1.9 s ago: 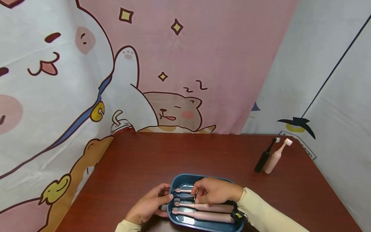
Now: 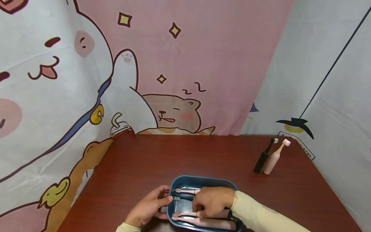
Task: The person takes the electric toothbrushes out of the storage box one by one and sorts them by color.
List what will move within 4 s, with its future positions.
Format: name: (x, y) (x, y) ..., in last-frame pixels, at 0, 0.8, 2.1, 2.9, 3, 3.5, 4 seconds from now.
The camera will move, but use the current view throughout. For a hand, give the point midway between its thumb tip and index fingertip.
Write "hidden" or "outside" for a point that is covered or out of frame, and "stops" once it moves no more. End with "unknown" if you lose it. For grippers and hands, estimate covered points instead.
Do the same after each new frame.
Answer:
short pink electric toothbrush: (204, 215) (201, 216) (207, 207) (210, 198) (210, 198) (213, 195) (220, 187)
right hand: (201, 216) (209, 220) (207, 209) (208, 200) (209, 199) (211, 195) (217, 188)

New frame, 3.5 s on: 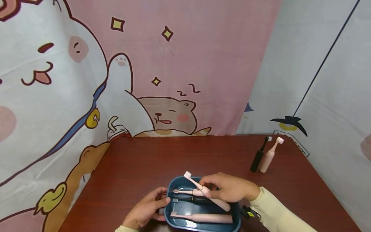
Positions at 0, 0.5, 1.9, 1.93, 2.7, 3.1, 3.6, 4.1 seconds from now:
short pink electric toothbrush: (209, 194) (215, 186) (236, 170) (236, 170) (248, 168) (256, 166) (267, 164) (275, 161)
right hand: (207, 195) (213, 187) (237, 166) (238, 166) (251, 165) (258, 163) (268, 162) (277, 159)

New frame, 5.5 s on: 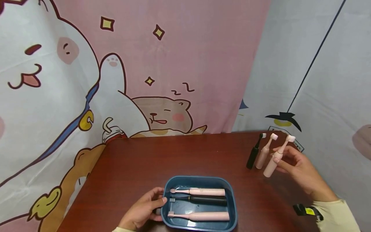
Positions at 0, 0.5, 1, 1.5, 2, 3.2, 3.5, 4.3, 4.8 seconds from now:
short pink electric toothbrush: (277, 158) (279, 158) (280, 160) (282, 160) (285, 159) (279, 154) (277, 154) stops

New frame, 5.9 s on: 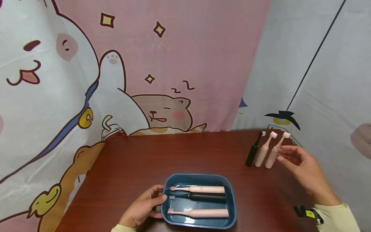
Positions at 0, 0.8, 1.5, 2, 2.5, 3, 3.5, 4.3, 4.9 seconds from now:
black electric toothbrush: (253, 150) (253, 150) (253, 150) (253, 150) (252, 150) (249, 151) (249, 151) (263, 160) (289, 172)
right hand: (284, 153) (268, 149) (263, 145) (260, 147) (255, 149) (253, 151) (251, 149) (266, 158) (293, 166)

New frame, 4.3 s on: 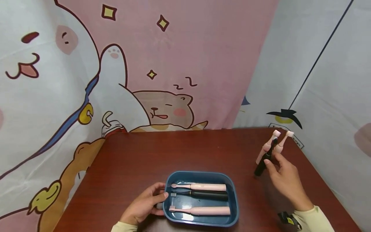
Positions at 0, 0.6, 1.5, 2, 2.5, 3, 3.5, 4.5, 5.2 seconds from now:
black electric toothbrush: (266, 159) (294, 171) (320, 184) (322, 187) (322, 187) (323, 187) (319, 193) stops
right hand: (269, 157) (296, 165) (328, 178) (330, 181) (329, 181) (330, 182) (350, 181) (356, 167) (278, 157)

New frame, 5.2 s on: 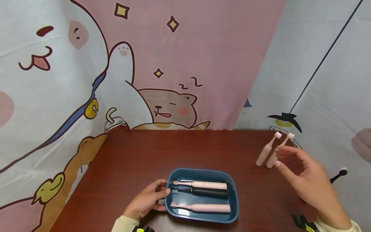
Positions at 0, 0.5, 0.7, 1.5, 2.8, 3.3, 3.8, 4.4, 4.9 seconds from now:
right hand: (280, 156) (243, 160) (230, 165) (205, 184) (199, 209) (200, 213) (201, 215) stops

